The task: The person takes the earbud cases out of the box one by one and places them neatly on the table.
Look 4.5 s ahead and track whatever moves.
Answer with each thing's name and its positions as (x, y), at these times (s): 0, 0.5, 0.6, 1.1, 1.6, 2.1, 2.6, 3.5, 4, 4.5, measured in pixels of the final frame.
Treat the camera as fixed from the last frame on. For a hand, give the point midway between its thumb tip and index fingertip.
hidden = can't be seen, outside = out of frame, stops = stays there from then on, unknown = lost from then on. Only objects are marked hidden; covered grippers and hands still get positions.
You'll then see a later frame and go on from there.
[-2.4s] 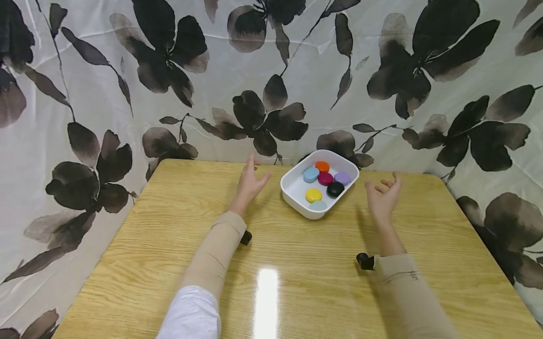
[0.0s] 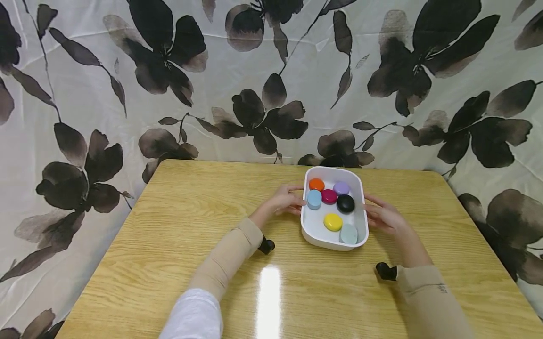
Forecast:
white plastic box: (334, 208) (346, 222) (348, 225) (351, 238) (353, 248) (353, 254) stops
light blue earbud case: (314, 199) (319, 213) (321, 215) (323, 226) (324, 235) (324, 240) (327, 244) (327, 244) (329, 248) hidden
yellow earbud case: (333, 221) (343, 236) (345, 239) (350, 252) (351, 262) (350, 268) stops
mint green earbud case: (349, 234) (362, 249) (364, 253) (370, 267) (371, 279) (371, 285) stops
magenta earbud case: (329, 196) (335, 208) (336, 211) (338, 221) (339, 229) (339, 233) stops
black earbud case: (345, 203) (353, 214) (354, 216) (357, 226) (359, 236) (359, 241) stops
orange earbud case: (316, 185) (320, 196) (320, 198) (322, 208) (323, 216) (323, 221) stops
lavender earbud case: (341, 188) (346, 197) (347, 199) (349, 209) (350, 217) (350, 221) stops
left hand: (312, 195) (319, 212) (320, 215) (323, 228) (323, 237) (323, 242) (322, 244) (344, 247) stops
right hand: (369, 199) (380, 211) (381, 214) (387, 226) (390, 236) (390, 240) stops

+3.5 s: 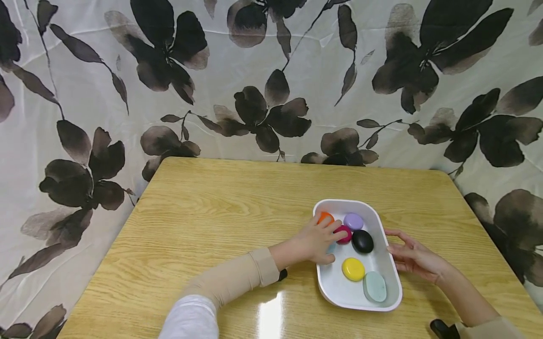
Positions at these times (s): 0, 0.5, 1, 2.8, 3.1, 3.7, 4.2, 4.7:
light blue earbud case: (332, 247) (332, 247) hidden (293, 201) (289, 200) stops
left hand: (347, 246) (346, 248) (345, 248) (306, 202) (301, 201) (300, 204) (308, 196) (348, 223)

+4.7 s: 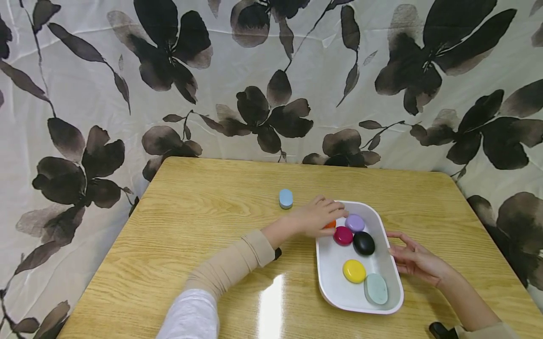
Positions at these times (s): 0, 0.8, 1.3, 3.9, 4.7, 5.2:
yellow earbud case: (355, 271) (355, 271) (357, 275) (270, 200) stops
left hand: (348, 224) (366, 278) (370, 280) (280, 199) (298, 197) (353, 238)

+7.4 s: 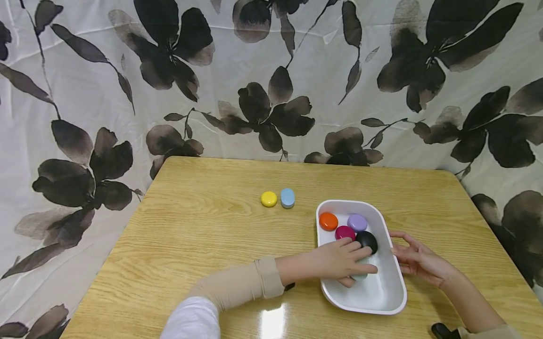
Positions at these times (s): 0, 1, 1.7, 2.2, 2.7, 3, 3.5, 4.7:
mint green earbud case: (360, 275) (259, 195) (254, 198) (253, 200) (250, 195) stops
left hand: (372, 277) (272, 201) (265, 200) (265, 201) (293, 196) (324, 206) (357, 226) (362, 241)

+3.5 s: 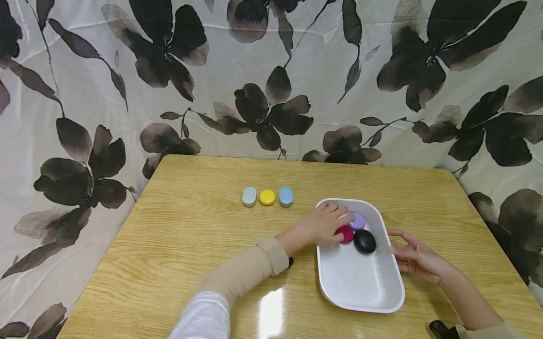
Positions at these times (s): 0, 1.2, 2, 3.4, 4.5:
magenta earbud case: (345, 234) (349, 239) (319, 209) (235, 193) (233, 198)
left hand: (356, 226) (361, 240) (332, 210) (245, 191) (283, 190)

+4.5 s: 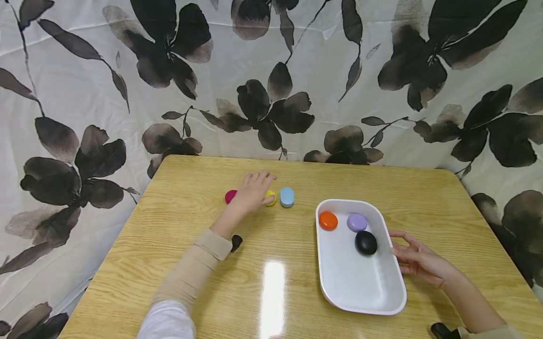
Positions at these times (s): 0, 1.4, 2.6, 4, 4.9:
black earbud case: (366, 243) (367, 243) (339, 223) (290, 220) (287, 218)
left hand: (283, 188) (379, 247) (353, 230) (304, 223) (341, 216)

